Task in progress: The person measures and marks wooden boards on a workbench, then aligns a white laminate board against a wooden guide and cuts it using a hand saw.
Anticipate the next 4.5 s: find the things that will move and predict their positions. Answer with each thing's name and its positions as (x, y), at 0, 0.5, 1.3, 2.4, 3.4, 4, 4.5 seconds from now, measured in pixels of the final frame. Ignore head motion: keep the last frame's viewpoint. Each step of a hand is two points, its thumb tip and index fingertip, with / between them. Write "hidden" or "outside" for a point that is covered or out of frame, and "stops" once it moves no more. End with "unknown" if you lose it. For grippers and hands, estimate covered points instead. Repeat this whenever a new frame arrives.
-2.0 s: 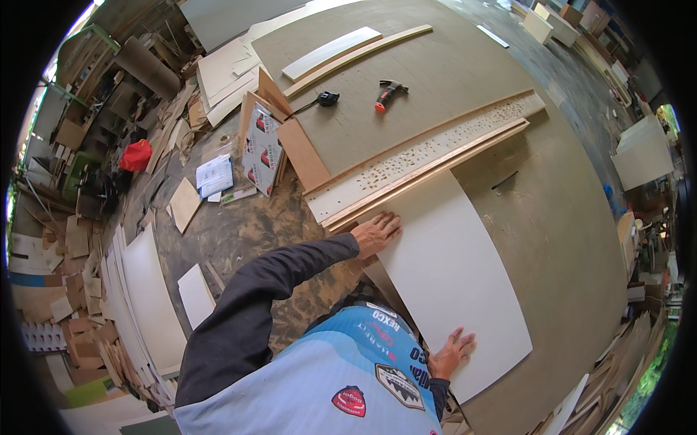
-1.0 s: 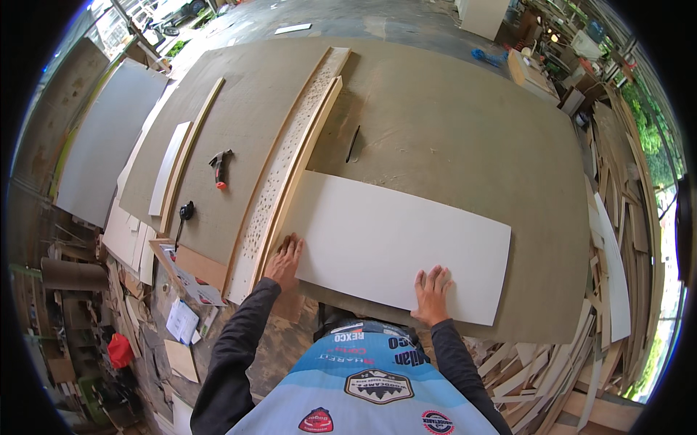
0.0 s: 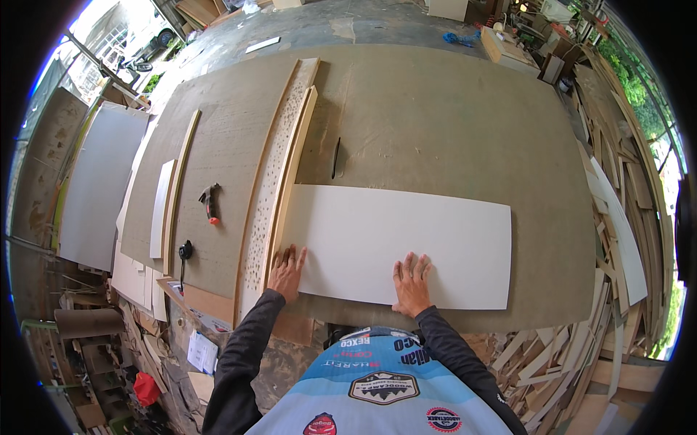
large white laminate board: (399, 246) (397, 235) (399, 224) (400, 204) (402, 187) (402, 175) (402, 167)
long wooden sliding guide: (289, 179) (289, 170) (291, 159) (295, 140) (299, 126) (301, 117) (302, 110)
left hand: (291, 286)/(299, 249) (292, 274)/(299, 237) (294, 271)/(301, 227) (296, 252)/(303, 204) (298, 232)/(305, 186) (300, 221)/(307, 175) (301, 212)/(308, 168)

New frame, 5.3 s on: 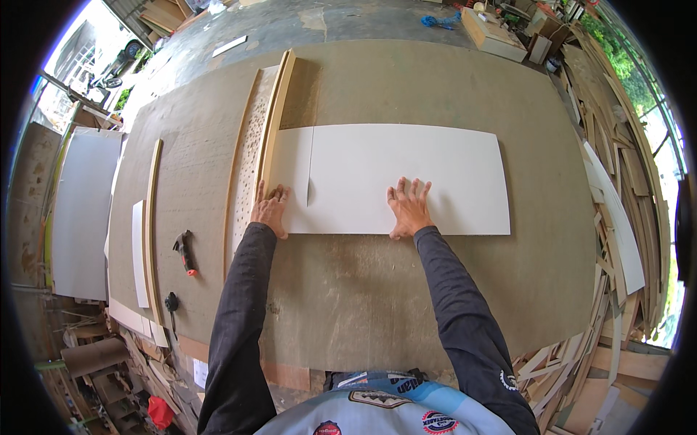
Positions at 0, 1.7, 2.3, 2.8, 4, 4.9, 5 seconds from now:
large white laminate board: (391, 178) (463, 195) (471, 224) hidden (474, 215) (437, 319) (438, 317)
small white laminate strip: hidden (297, 123) (300, 91) (194, 129) (188, 206) stops
long wooden sliding guide: (271, 124) (278, 98) (277, 102) (277, 102) (262, 231) (256, 279) (256, 279)
left hand: (283, 236)/(286, 186) (284, 175)/(293, 133) (309, 129)/(300, 125) (192, 160)/(187, 164) (267, 325)/(253, 319) (347, 366)/(350, 367) (347, 367)/(352, 367)
right hand: (401, 236)/(393, 188) (459, 258)/(463, 210) (466, 284)/(471, 239) unknown

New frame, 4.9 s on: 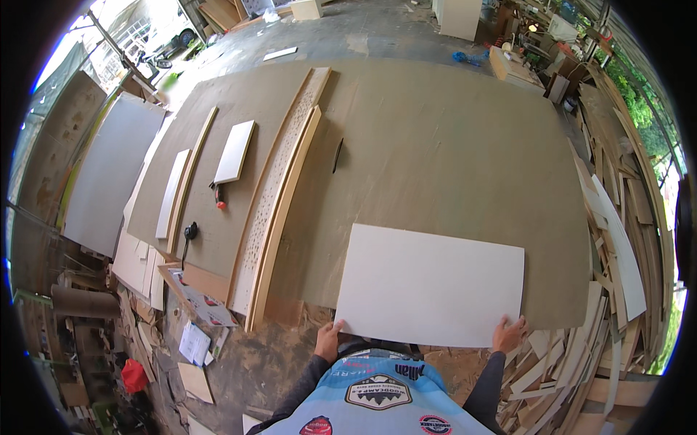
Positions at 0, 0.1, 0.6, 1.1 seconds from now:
large white laminate board: (433, 286) (435, 285) (375, 283) (370, 276)
left hand: (340, 322)/(343, 326) (340, 321)/(345, 325) (274, 315)/(277, 316) (283, 312)/(283, 309)
right hand: (504, 315)/(516, 316) (510, 316)/(522, 319) (462, 323)/(478, 322) (443, 323)/(462, 317)

